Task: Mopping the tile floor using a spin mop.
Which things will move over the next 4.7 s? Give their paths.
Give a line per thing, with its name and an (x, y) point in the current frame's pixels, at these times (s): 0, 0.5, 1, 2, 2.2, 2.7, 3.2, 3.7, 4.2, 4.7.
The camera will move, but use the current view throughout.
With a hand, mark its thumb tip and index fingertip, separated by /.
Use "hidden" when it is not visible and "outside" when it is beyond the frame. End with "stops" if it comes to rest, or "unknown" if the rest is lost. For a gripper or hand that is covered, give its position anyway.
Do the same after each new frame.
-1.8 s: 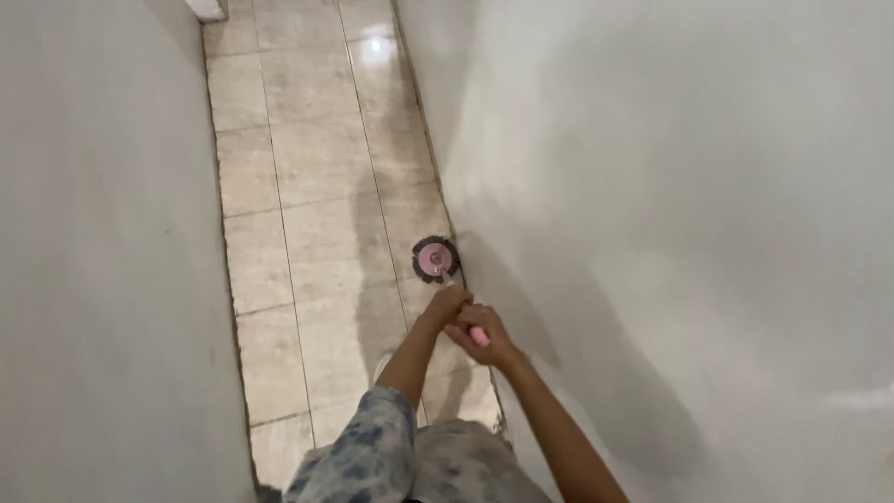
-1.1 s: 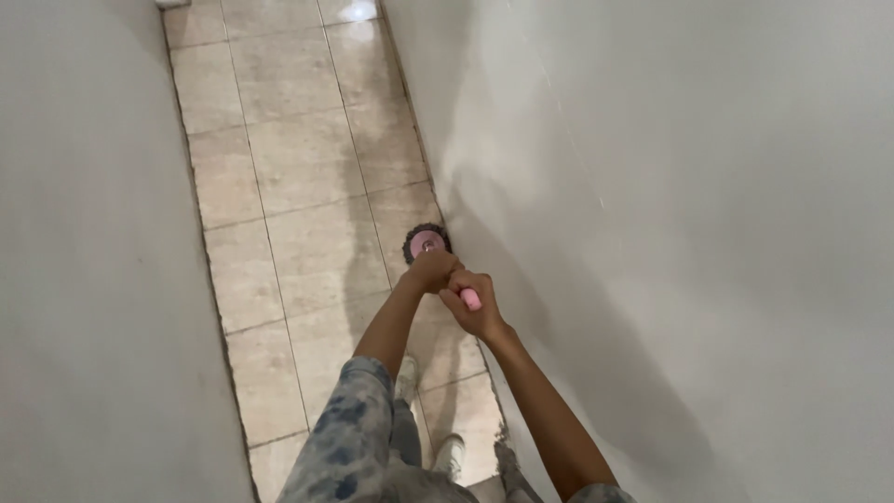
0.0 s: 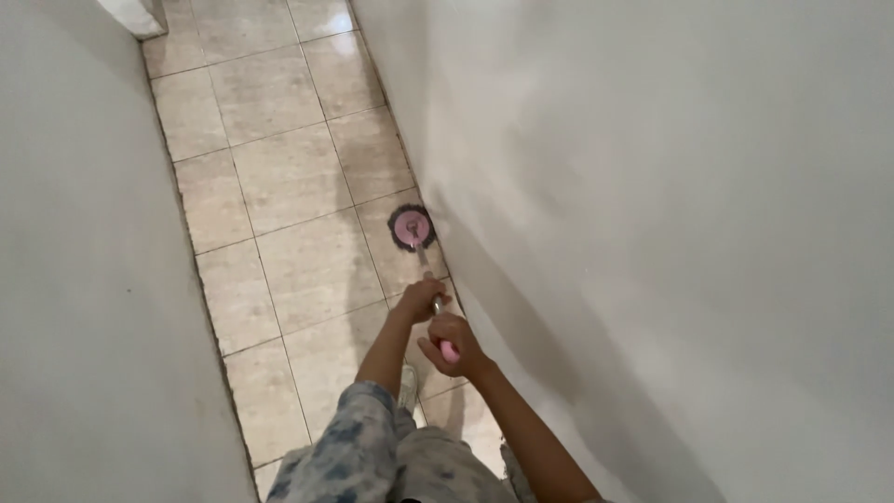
pink spin mop: (412, 229) (443, 341) (442, 345) outside (478, 454) (458, 393) outside outside (401, 408) outside
left hand: (450, 299)/(442, 298) (482, 374)/(481, 370) (464, 372)/(453, 373) outside (504, 483)/(496, 479) (500, 435)/(484, 427) outside outside (452, 427)/(439, 427) (478, 502)/outside
right hand: (421, 340)/(441, 345) (468, 438)/(491, 441) (423, 433)/(440, 441) outside outside outside outside outside outside outside

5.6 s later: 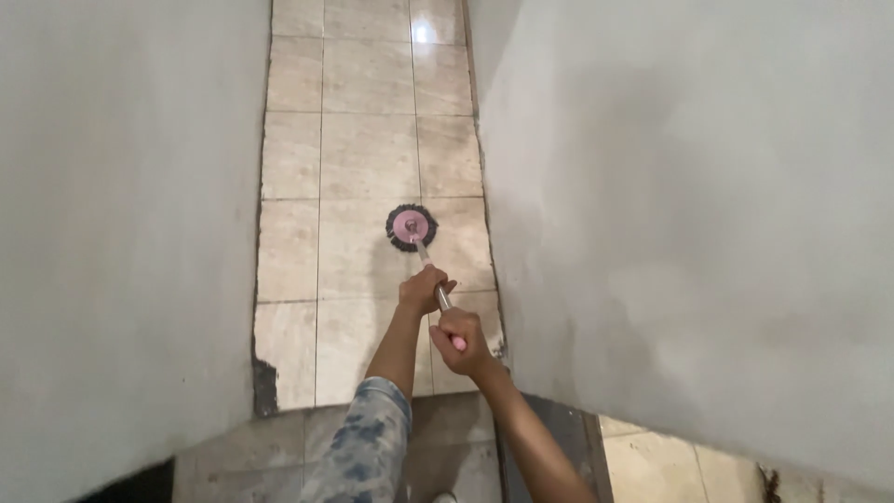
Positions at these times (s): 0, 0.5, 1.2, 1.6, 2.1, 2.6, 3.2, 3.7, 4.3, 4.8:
pink spin mop: (411, 228) (405, 190) (369, 333) (361, 229) (352, 191) (360, 332) (366, 216) (354, 197) (301, 360) (289, 272)
left hand: (455, 285)/(441, 290) (443, 264)/(427, 264) (419, 361)/(413, 366) (411, 286)/(401, 292) (409, 260)/(397, 263) (410, 359)/(408, 363) (411, 281)/(402, 282) (401, 263)/(391, 262) (365, 373)/(364, 372) (361, 296)/(358, 302)
right hand: (433, 329)/(452, 339) (411, 291)/(427, 303) (383, 447)/(403, 458) (374, 334)/(390, 347) (373, 285)/(385, 299) (375, 432)/(394, 441) (367, 326)/(383, 337) (356, 297)/(372, 310) (315, 442)/(335, 453) (303, 341)/(315, 350)

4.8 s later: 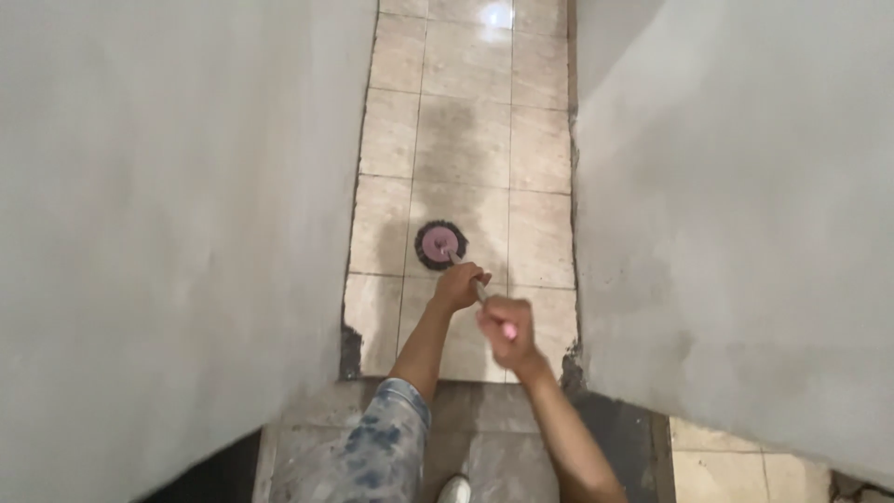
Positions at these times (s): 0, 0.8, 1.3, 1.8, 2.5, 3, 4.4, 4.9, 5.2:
pink spin mop: (441, 246) (434, 244) (407, 314) (387, 185) (358, 289) (353, 265) (404, 310) (399, 190) (399, 180)
left hand: (486, 277)/(482, 282) (459, 283)/(455, 278) (448, 326)/(440, 325) (436, 236)/(427, 241) (422, 293)/(415, 290) (400, 281)/(398, 280) (446, 333)/(436, 326) (449, 242)/(440, 240) (455, 238)/(441, 237)
right hand: (481, 314)/(490, 324) (433, 317)/(454, 329) (405, 367)/(426, 374) (401, 267)/(415, 277) (387, 315)/(412, 327) (373, 346)/(387, 350) (414, 401)/(435, 408) (432, 265)/(447, 276) (438, 260)/(453, 272)

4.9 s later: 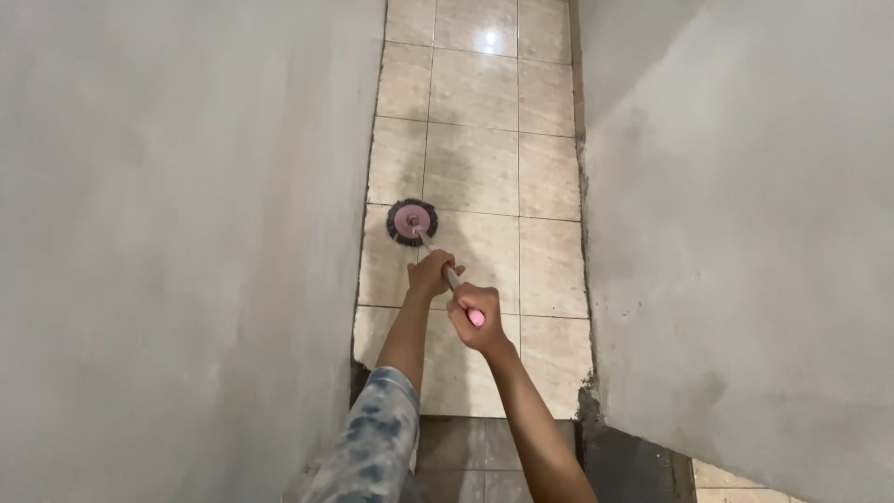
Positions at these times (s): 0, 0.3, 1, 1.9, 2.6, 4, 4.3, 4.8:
pink spin mop: (412, 222) (412, 212) (386, 501) (364, 397) outside outside outside outside
left hand: (460, 269)/(451, 268) (465, 265)/(451, 264) (467, 453)/(460, 449) (445, 408)/(427, 406) outside (507, 496)/(490, 492) outside outside/(545, 494)
right hand: (451, 301)/(466, 313) (456, 296)/(471, 307) outside outside outside outside outside outside

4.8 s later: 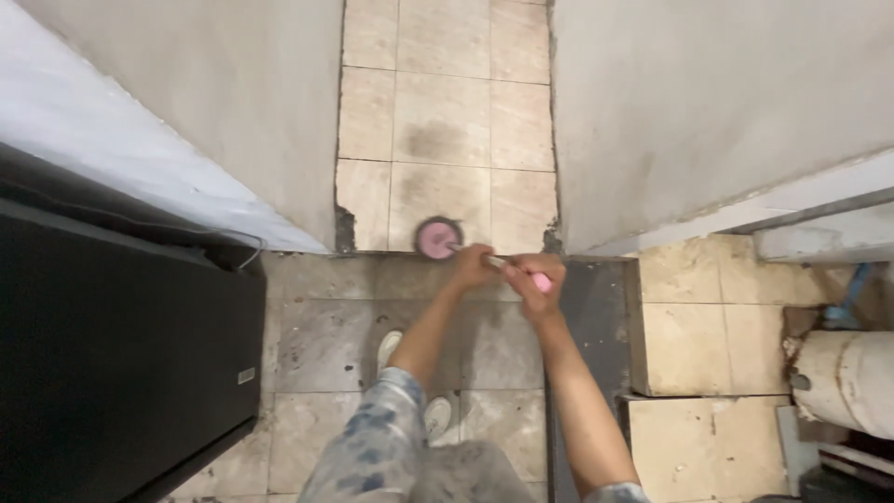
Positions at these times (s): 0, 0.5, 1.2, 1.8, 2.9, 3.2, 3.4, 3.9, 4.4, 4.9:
pink spin mop: (439, 239) (459, 220) (365, 211) (460, 215) (564, 212) (602, 216) (606, 206) (609, 187) (601, 149) (578, 146)
left hand: (500, 269)/(492, 251) (516, 261)/(513, 242) (456, 249)/(450, 231) (526, 247)/(519, 232) (601, 222)/(593, 221) (633, 237)/(624, 232) (621, 245)/(619, 232) (627, 245)/(622, 232) (608, 223)/(603, 211) (581, 214)/(575, 200)
right hand: (508, 268)/(512, 279) (507, 254)/(524, 271) (485, 227)/(482, 241) (541, 192)/(548, 216) (641, 180)/(646, 199) (676, 206)/(687, 220) (693, 225)/(698, 235) (702, 214)/(714, 229) (651, 229)/(662, 238) (612, 233)/(621, 237)

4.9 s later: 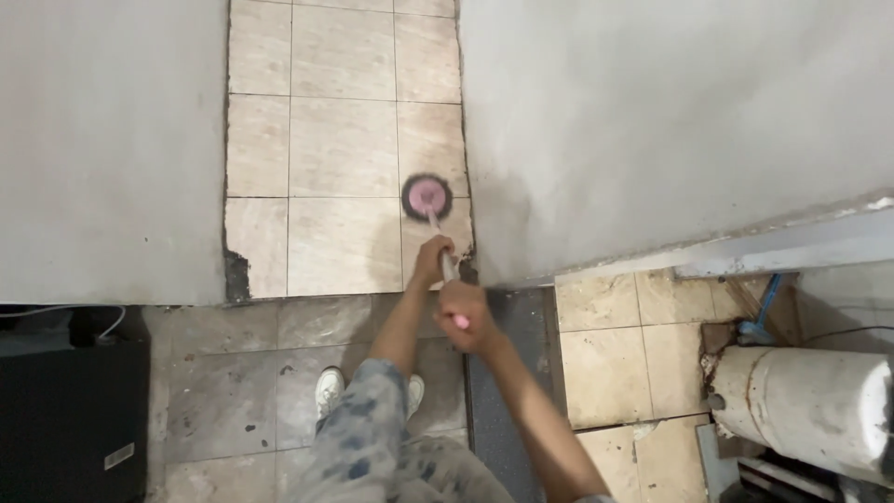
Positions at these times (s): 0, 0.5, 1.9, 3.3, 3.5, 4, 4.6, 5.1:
pink spin mop: (427, 198) (381, 264) (218, 245) (155, 259) (150, 226) (183, 438) outside outside
left hand: (458, 259)/(450, 245) (449, 260)/(437, 259) (312, 247)/(302, 247) (271, 246)/(257, 256) (269, 260)/(254, 260) (301, 388)/(283, 378) (212, 498)/(219, 494) outside
right hand: (437, 315)/(448, 318) (438, 258)/(442, 269) (194, 268)/(215, 271) (159, 299)/(182, 295) (180, 355)/(196, 350) outside outside outside

